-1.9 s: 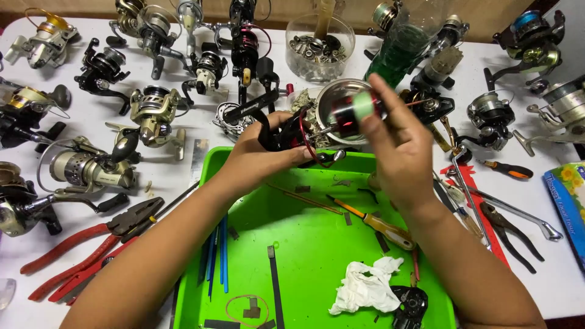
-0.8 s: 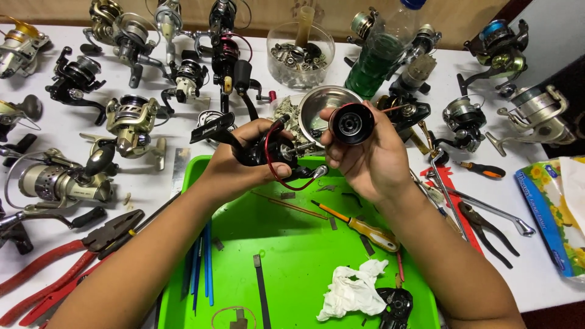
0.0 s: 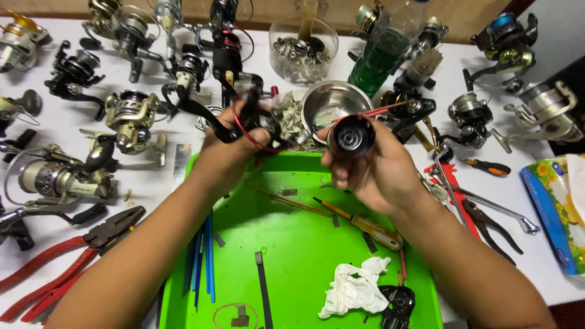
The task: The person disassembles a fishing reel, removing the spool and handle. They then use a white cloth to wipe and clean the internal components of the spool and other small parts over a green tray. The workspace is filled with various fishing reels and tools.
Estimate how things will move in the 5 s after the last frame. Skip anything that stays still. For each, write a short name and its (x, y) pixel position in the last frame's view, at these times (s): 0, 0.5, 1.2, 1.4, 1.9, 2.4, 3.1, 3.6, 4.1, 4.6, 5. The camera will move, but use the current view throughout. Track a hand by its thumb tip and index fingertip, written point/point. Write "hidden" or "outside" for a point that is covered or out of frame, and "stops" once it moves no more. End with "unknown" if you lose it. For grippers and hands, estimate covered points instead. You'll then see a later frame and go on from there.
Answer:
black and red fishing reel body: (241, 119) (246, 119) (250, 118) (250, 118) (252, 121) (261, 142) (263, 146) (243, 152) (224, 223) (249, 314) (249, 311)
black and red spool with green line: (351, 136) (329, 227) (340, 230) (341, 230) (345, 229) (352, 219) (357, 217) (378, 202) (383, 198) (375, 202) (363, 199)
left hand: (273, 132)/(270, 113) (267, 128)/(267, 110) (265, 127)/(263, 112) (265, 127)/(263, 113) (268, 130)/(268, 113) (286, 162)/(285, 127) (288, 169)/(287, 131) (273, 181)/(260, 125) (229, 242)/(235, 206) outside/(261, 291) outside/(258, 279)
right hand: (364, 118)/(323, 137) (333, 199)/(312, 232) (344, 208)/(314, 239) (346, 208)/(314, 241) (348, 206)/(315, 239) (355, 197)/(322, 227) (361, 193)/(326, 222) (382, 180)/(342, 202) (388, 177)/(348, 198) (379, 179)/(341, 200) (375, 180)/(334, 192)

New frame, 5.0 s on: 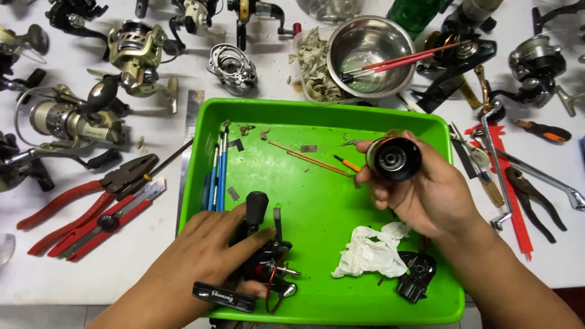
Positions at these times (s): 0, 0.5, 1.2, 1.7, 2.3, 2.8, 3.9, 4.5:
black and red fishing reel body: (261, 265) (253, 248) stops
black and red spool with green line: (393, 158) (356, 135) (322, 110) (313, 116) (316, 117) (317, 118) (309, 112) (303, 119)
round black drag knob: hidden hidden (340, 112) (332, 116) (336, 117) (340, 117) (360, 103) (372, 98)
left hand: (268, 291)/(271, 235) (230, 284)/(240, 240) (317, 163)/(334, 85) (311, 147)/(322, 93) (315, 144)/(325, 97) (311, 144)/(329, 91) (307, 144)/(319, 97) (306, 146)/(321, 103)
right hand: (410, 137)/(360, 149) (382, 112)/(346, 112) (325, 140)/(334, 83) (338, 118)/(337, 108) (346, 118)/(346, 111) (346, 119)/(348, 112) (375, 107)/(356, 100) (387, 101)/(364, 95)

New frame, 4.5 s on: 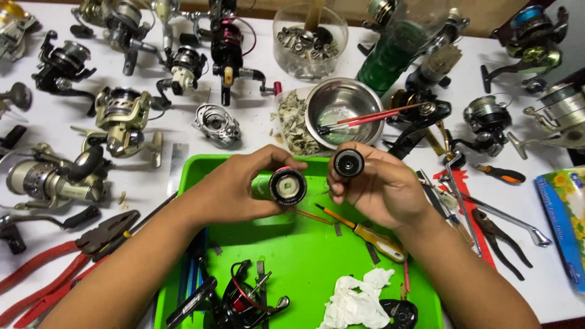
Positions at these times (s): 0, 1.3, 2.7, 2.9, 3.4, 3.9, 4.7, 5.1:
black and red spool with green line: (285, 186) (288, 179) (259, 220) stops
round black drag knob: (347, 164) (331, 153) (338, 155) (334, 156) (327, 158) (325, 160) (321, 162) (324, 159)
left hand: (288, 207)/(301, 167) (290, 203)/(294, 162) (260, 246)/(283, 202) (253, 248)/(285, 200) (282, 198)/(286, 163) (312, 166)/(316, 142) (314, 173)/(317, 144) (313, 171)/(319, 138)
right hand: (361, 168)/(340, 160) (343, 158)/(332, 138) (352, 153)/(328, 140) (349, 154)/(327, 140) (343, 159)/(324, 142) (338, 165)/(327, 147) (332, 172)/(326, 152) (341, 164)/(325, 145)

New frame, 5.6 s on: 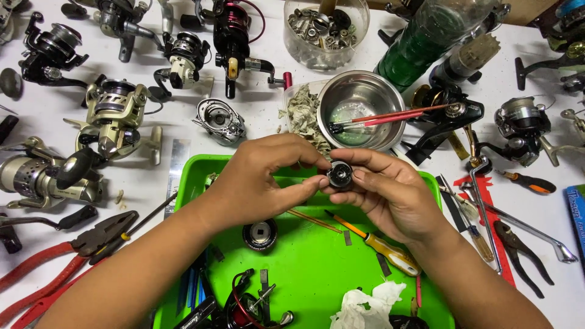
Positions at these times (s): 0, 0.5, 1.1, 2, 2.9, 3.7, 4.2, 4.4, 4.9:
round black drag knob: (339, 174) (339, 173) (337, 177) (330, 173) (330, 178) (330, 179) (328, 187) (327, 201) (333, 193)
left hand: (326, 184)/(327, 169) (325, 184)/(330, 166) (328, 194)/(337, 160) (328, 194)/(330, 161) (325, 192)/(337, 169) (325, 188)/(336, 167) (324, 193)/(333, 174) (333, 202)/(332, 193) (328, 192)/(329, 168)
right hand: (356, 175)/(334, 154) (356, 173)/(337, 153) (357, 173)/(345, 162) (341, 185)/(340, 160) (337, 193)/(343, 166) (344, 190)/(337, 161) (345, 186)/(332, 166) (340, 192)/(334, 166) (344, 185)/(341, 161)

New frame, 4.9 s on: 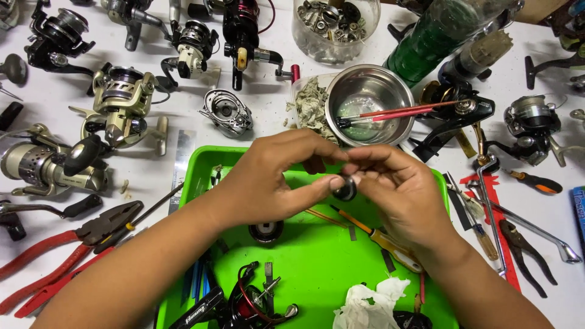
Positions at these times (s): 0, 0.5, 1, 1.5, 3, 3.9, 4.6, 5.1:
round black drag knob: (343, 187) (342, 174) (345, 179) (347, 174) (348, 174) (343, 168) stops
left hand: (341, 185)/(341, 161) (339, 188)/(343, 164) (341, 192)/(343, 170) (343, 188)/(346, 165) (342, 193)/(347, 154) (337, 190)/(348, 149) stops
right hand: (353, 180)/(350, 155) (355, 174)/(349, 155) (356, 186)/(353, 170) (362, 178)/(363, 168) (361, 175)/(362, 164) (359, 172)/(343, 157) stops

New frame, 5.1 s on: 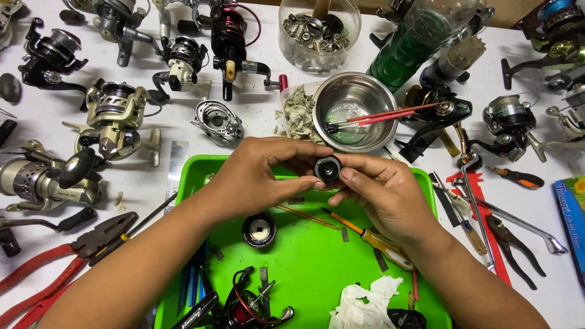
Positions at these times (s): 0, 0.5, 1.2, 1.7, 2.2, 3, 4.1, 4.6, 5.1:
round black drag knob: (327, 169) (320, 167) (312, 167) (286, 127) (232, 79) (242, 76) (304, 152) (296, 180) (305, 151)
large crumpled white tissue: (364, 304) (364, 304) (364, 304) (365, 326) outside stops
small stained tissue wad: hidden hidden hidden hidden hidden (323, 94) (323, 162) (321, 182) (327, 165)
left hand: (319, 186)/(331, 152) (315, 185)/(326, 155) (312, 189)/(318, 153) (279, 140)/(291, 115) (217, 85)/(235, 60) (229, 84)/(245, 55) (299, 160)/(310, 137) (295, 162)/(304, 183) (301, 174)/(301, 139)
right hand: (343, 174)/(328, 160) (334, 173)/(331, 154) (393, 270)/(372, 250) outside/(353, 318) (345, 278)/(348, 252) (331, 83)/(310, 73) (315, 151)/(313, 138) (318, 185)/(303, 176) (321, 151)/(320, 136)

